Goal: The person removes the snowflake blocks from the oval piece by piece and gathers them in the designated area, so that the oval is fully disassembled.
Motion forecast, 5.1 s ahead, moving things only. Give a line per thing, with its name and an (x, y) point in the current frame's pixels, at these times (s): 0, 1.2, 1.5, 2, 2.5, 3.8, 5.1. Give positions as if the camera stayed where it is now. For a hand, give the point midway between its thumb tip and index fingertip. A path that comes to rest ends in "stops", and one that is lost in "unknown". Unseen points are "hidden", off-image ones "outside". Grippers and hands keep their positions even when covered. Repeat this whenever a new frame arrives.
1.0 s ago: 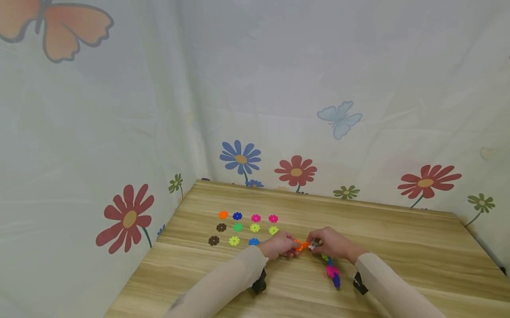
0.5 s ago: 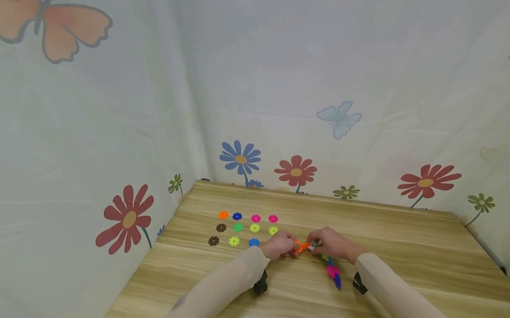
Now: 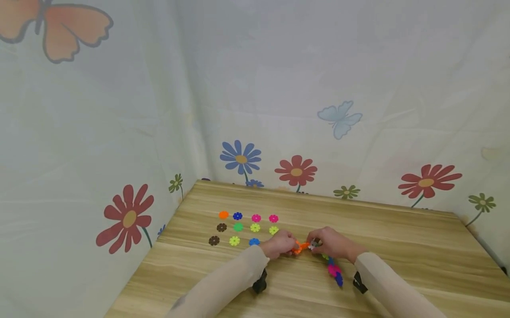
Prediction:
orange snowflake block: (297, 249) (269, 248) (262, 253) (259, 257) (259, 258) hidden hidden
left hand: (293, 244) (267, 244) (259, 248) (255, 254) (254, 253) (288, 245) (290, 246)

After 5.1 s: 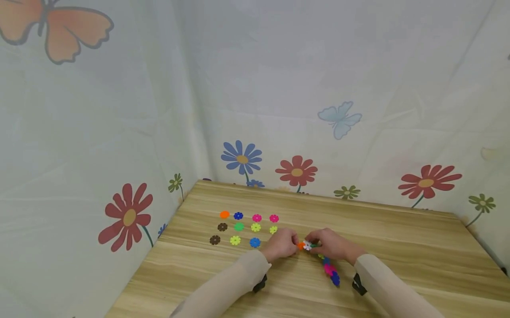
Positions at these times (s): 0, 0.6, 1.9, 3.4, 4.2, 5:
orange snowflake block: (300, 245) (303, 244) (296, 235) (293, 232) (293, 231) (292, 228)
left hand: (291, 246) (297, 243) (290, 235) (288, 231) (287, 229) (285, 227)

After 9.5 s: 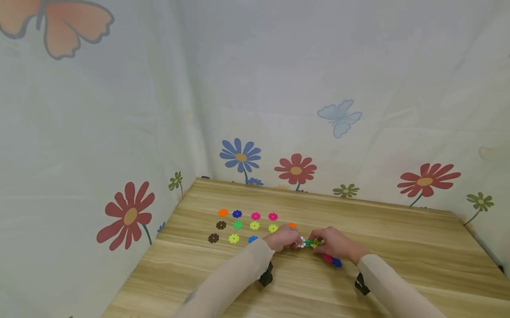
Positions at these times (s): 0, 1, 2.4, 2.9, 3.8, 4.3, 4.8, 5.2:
left hand: (296, 240) (295, 240) (286, 245) (287, 242) (288, 238) (296, 240) stops

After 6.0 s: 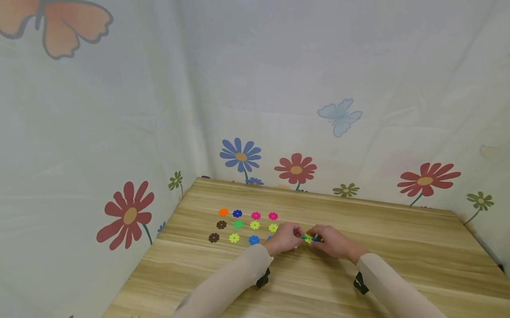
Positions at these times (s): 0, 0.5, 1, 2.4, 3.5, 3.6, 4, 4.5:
green snowflake block: (304, 237) (303, 234) (303, 234) (292, 249) (294, 257) stops
left hand: (298, 237) (299, 234) (298, 233) (287, 247) (288, 253) (287, 250) (291, 241) (296, 237)

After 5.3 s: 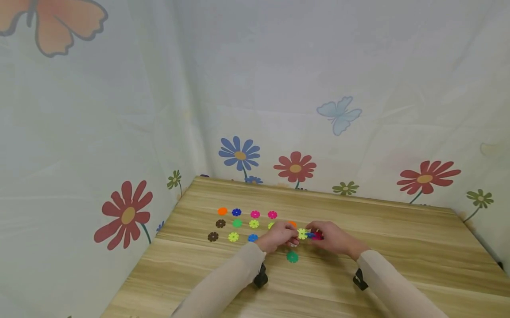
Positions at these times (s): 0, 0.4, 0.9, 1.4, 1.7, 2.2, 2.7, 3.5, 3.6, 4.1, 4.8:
multicolored snowflake block chain: (313, 236) (313, 235) (313, 235) (313, 234) (313, 235) (315, 236) (324, 236) (328, 238) (327, 239) (323, 239) (321, 238)
right hand: (301, 234) (302, 235) (303, 237) (302, 236) (301, 236) (305, 237) (313, 237) (317, 239) (317, 240) (312, 239) (310, 238)

